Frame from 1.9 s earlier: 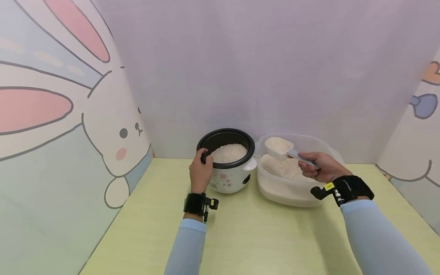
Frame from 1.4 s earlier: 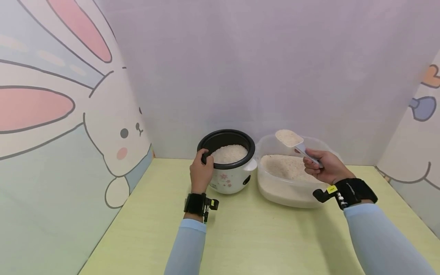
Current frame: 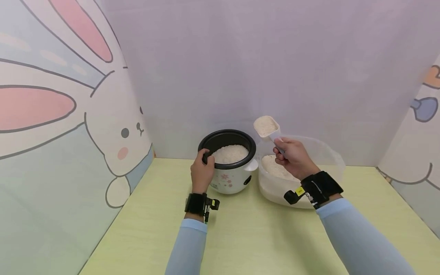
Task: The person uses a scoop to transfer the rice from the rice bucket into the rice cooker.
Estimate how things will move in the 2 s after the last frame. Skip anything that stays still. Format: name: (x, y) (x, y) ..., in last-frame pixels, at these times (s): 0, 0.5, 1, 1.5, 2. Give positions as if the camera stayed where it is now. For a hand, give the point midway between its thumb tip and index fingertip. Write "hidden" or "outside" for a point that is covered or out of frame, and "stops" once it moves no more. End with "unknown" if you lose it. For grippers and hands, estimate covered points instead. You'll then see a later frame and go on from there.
white plastic rice scoop: (268, 128) (258, 129) (257, 130) (255, 132) hidden
right hand: (277, 140) (267, 140) (264, 139) (262, 143) unknown

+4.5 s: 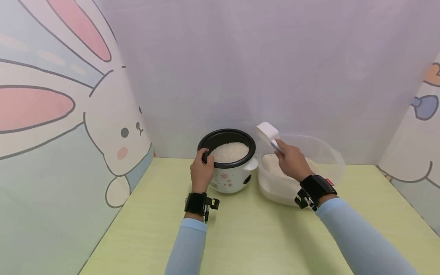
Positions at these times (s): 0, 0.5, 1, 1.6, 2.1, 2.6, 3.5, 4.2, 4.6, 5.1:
white plastic rice scoop: (269, 133) (283, 141) (302, 150) (307, 159) (295, 164) (286, 169) (282, 170) (280, 171) stops
right hand: (278, 146) (291, 153) (306, 167) (306, 172) (299, 172) (297, 172) (294, 175) (288, 176) (287, 175) (286, 172)

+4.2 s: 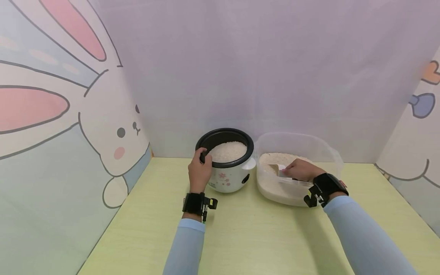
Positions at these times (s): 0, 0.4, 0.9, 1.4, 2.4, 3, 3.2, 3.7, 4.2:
white plastic rice scoop: (278, 170) (277, 170) (275, 169) (273, 163) (282, 147) (284, 135) (280, 132) (265, 128) (253, 128)
right hand: (285, 175) (284, 174) (283, 171) (288, 165) (296, 153) (296, 143) (291, 140) (274, 139) (262, 139)

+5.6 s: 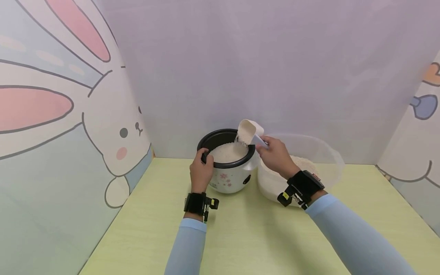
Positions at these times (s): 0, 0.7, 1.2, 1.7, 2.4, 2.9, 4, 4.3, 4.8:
white plastic rice scoop: (251, 132) (252, 132) (251, 133) (249, 134) (245, 135) (241, 132) (244, 131) (247, 124) (275, 112)
right hand: (259, 142) (260, 142) (259, 144) (259, 145) (257, 147) (255, 145) (257, 145) (259, 140) (280, 129)

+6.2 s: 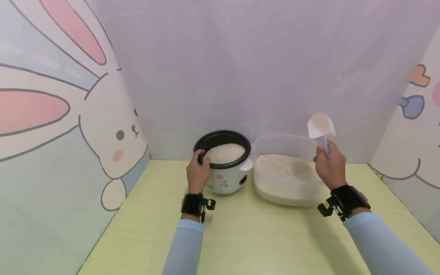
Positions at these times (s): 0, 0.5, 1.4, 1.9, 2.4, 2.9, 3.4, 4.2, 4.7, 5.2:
white plastic rice scoop: (321, 128) (333, 131) (345, 143) (342, 156) (334, 164) (327, 171) (329, 173) stops
right hand: (322, 143) (333, 145) (345, 154) (341, 166) (336, 175) (333, 181) (332, 187) (337, 195) (339, 191) (336, 183)

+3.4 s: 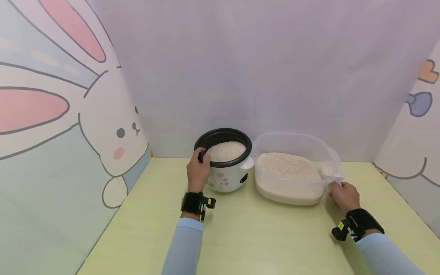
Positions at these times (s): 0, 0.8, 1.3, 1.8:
right hand: (335, 186) (339, 195) (341, 190) (338, 182)

